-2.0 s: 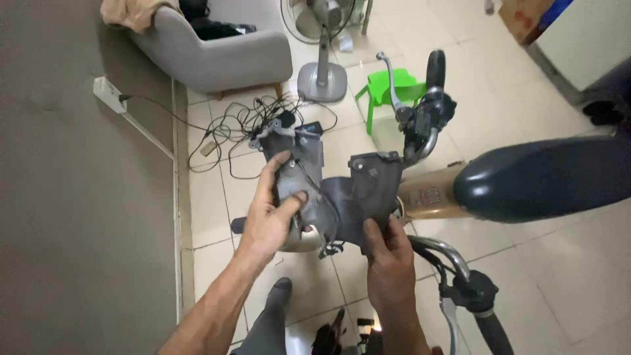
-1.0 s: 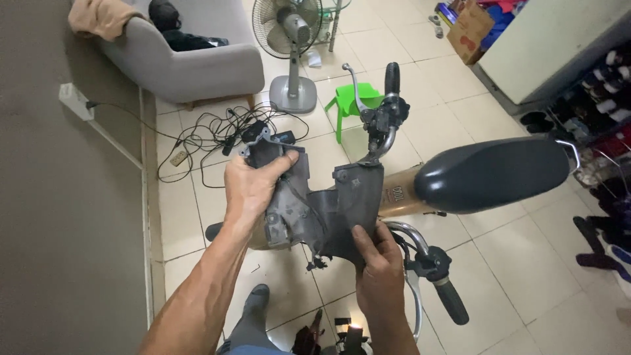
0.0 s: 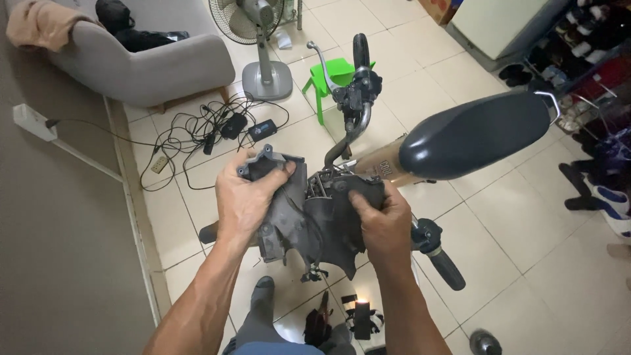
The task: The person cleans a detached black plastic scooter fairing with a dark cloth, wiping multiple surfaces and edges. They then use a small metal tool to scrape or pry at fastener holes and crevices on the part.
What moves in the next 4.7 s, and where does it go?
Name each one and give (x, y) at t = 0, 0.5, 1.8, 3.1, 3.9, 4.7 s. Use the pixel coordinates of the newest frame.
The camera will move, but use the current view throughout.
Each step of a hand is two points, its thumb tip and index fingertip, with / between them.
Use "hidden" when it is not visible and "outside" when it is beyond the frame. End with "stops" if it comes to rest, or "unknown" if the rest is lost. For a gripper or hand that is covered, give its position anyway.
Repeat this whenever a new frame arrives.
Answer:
dark grey plastic scooter fairing: (310, 217) (315, 252) (320, 292) (306, 277) (303, 287) (295, 297)
left hand: (301, 165)/(283, 164) (300, 226)/(277, 214) (304, 255)/(317, 271) (306, 255)/(302, 258) (293, 266)/(299, 264) (274, 270)/(288, 272)
right hand: (346, 193)/(351, 192) (352, 230)/(358, 224) (346, 290)/(348, 293) (316, 318)/(321, 305) (316, 313)/(329, 299) (311, 335)/(311, 320)

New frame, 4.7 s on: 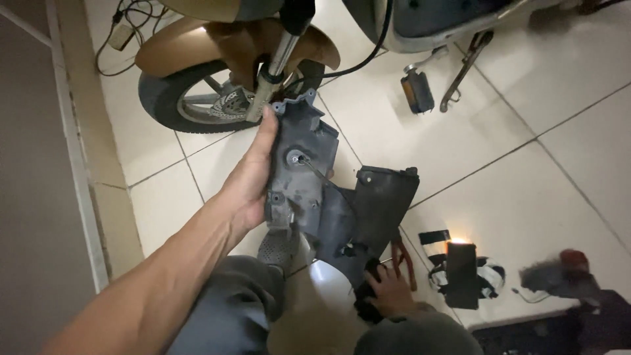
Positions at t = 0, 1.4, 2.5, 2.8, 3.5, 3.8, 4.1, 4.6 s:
dark grey plastic scooter fairing: (337, 202) (317, 259) (313, 249) (318, 262) (323, 259) (309, 264) (300, 261) (312, 264)
black cloth: (371, 291) (337, 227) (395, 239) (342, 212) (351, 215) (341, 218) (363, 267) (335, 213)
left hand: (266, 106)/(316, 134) (299, 160)/(335, 183) (263, 153)/(320, 176) (279, 164)/(333, 178) (288, 164)/(336, 181) (267, 172)/(323, 181) (252, 166)/(320, 179) (262, 165)/(326, 183)
right hand: (366, 300)/(365, 272) (336, 219)/(331, 198) (420, 181)/(430, 165) (352, 191)/(363, 172) (348, 194)/(355, 181) (346, 204)/(346, 187) (376, 214)/(369, 191) (336, 205)/(359, 172)

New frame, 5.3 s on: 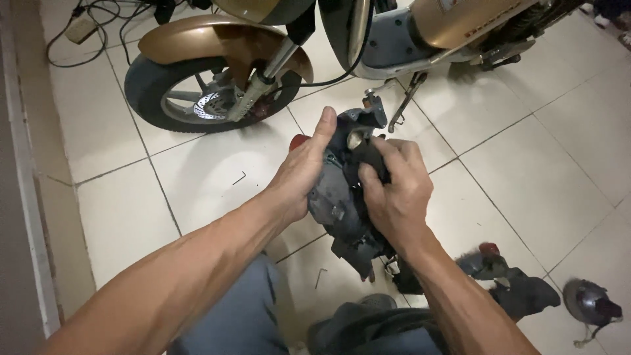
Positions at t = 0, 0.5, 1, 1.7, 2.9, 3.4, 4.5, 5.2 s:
dark grey plastic scooter fairing: (342, 197) (344, 195) (348, 184) (381, 190) (362, 239) (357, 230) (351, 229) (352, 227)
black cloth: (368, 163) (372, 166) (429, 179) (455, 199) (444, 182) (396, 183) (407, 187) (428, 190)
left hand: (337, 104)/(343, 141) (339, 113)/(345, 139) (303, 90)/(338, 124) (326, 99)/(324, 132) (367, 205)/(370, 208) (367, 193)/(368, 198) (361, 194)/(365, 197) (365, 190)/(368, 189)
right hand: (367, 161)/(370, 139) (370, 163)/(374, 145) (454, 154)/(451, 142) (430, 173)/(432, 163) (403, 186)/(416, 171) (389, 194)/(382, 166) (379, 194)/(365, 184) (372, 192)/(369, 177)

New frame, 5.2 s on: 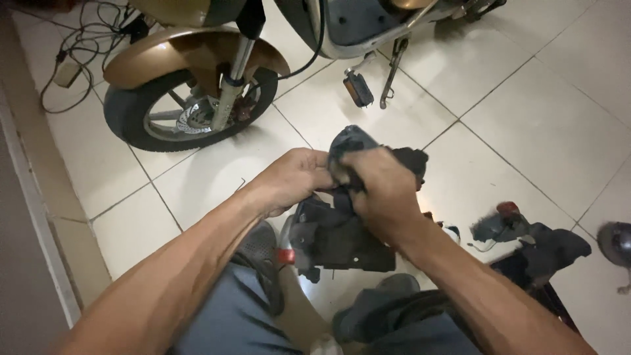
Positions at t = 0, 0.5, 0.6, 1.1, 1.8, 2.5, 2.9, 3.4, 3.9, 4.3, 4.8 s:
dark grey plastic scooter fairing: (337, 217) (328, 188) (326, 187) (326, 186) (324, 175) (331, 162) (327, 165) (334, 168) (340, 167) stops
black cloth: (394, 166) (424, 124) (436, 128) (381, 232) (363, 235) stops
left hand: (343, 177)/(347, 175) (316, 165)/(325, 156) (310, 164)/(323, 159) (308, 160)/(320, 150) (301, 147)/(313, 137) (303, 141)/(314, 130) (305, 142)/(314, 131) (310, 146)/(323, 136) (322, 144)/(329, 133) (327, 140)/(331, 131) (324, 144)/(329, 141)
right hand: (350, 178)/(342, 163) (422, 125)/(446, 103) (450, 112)/(468, 103) (388, 199)/(382, 192) (383, 181)/(367, 168) (402, 155)/(378, 133) (378, 170)/(378, 158) (379, 160)/(389, 155) (386, 153)/(381, 149) (381, 151)/(376, 145) (385, 156)/(379, 151)

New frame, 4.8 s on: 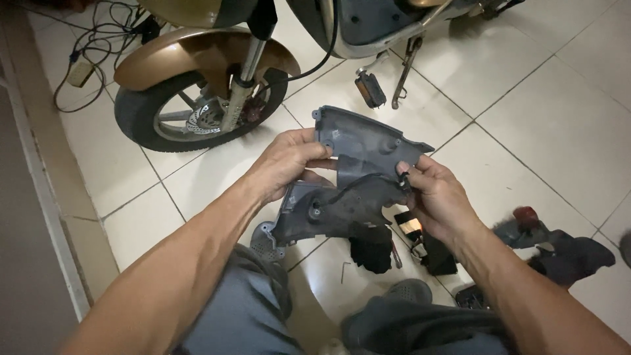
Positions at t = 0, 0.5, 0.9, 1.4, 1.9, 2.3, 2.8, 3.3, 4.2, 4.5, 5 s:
dark grey plastic scooter fairing: (349, 180) (345, 182) (343, 183) (341, 184) (330, 183) (317, 174) (316, 170) (320, 198) (331, 203) (329, 200) (318, 190)
black cloth: (371, 248) (371, 248) (371, 248) (371, 248) (367, 243) (362, 237) (390, 168) (349, 158) (364, 169) (360, 169) (372, 224)
left hand: (332, 154)/(338, 150) (331, 150)/(338, 151) (327, 152)/(333, 153) (324, 149)/(331, 152) (311, 149)/(318, 151) (299, 142)/(303, 145) (299, 136)/(303, 138) (318, 154)/(327, 154) (330, 162)/(335, 166) (326, 161)/(329, 163) (300, 160)/(297, 152)
right hand: (397, 166)/(391, 160) (393, 170)/(386, 162) (385, 170)/(377, 159) (404, 199)/(390, 179) (358, 256)/(373, 240) (375, 254)/(375, 256) (433, 150)/(438, 144) (326, 153)/(326, 143) (343, 159)/(344, 153) (347, 163)/(351, 155) (384, 200)/(380, 200)

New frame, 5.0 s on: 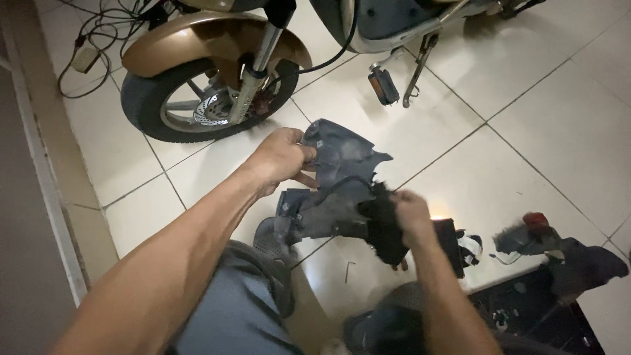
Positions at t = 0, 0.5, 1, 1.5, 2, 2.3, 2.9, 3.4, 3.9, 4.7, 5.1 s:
dark grey plastic scooter fairing: (333, 185) (324, 173) (343, 173) (348, 172) (347, 173) (347, 173) (347, 175) (354, 173) (347, 155) (342, 153) (336, 152)
black cloth: (385, 223) (396, 205) (375, 256) stops
left hand: (316, 153)/(313, 145) (303, 139)/(302, 134) (317, 144)/(324, 139) (320, 143)/(329, 141) (320, 144)/(327, 142) (319, 145)/(329, 141) (322, 141)/(327, 139) (334, 134)/(340, 129) (320, 125)/(338, 97) (278, 146)/(289, 131) (278, 167)/(288, 154)
right hand: (396, 199)/(392, 198) (416, 189)/(410, 184) (418, 183)/(396, 180) (417, 175)/(393, 169) (409, 175)/(385, 165) (408, 174)/(383, 160) (408, 180)/(385, 161) (402, 184)/(386, 169) (373, 182)/(374, 151) (372, 182)/(359, 157) (368, 183)/(358, 159)

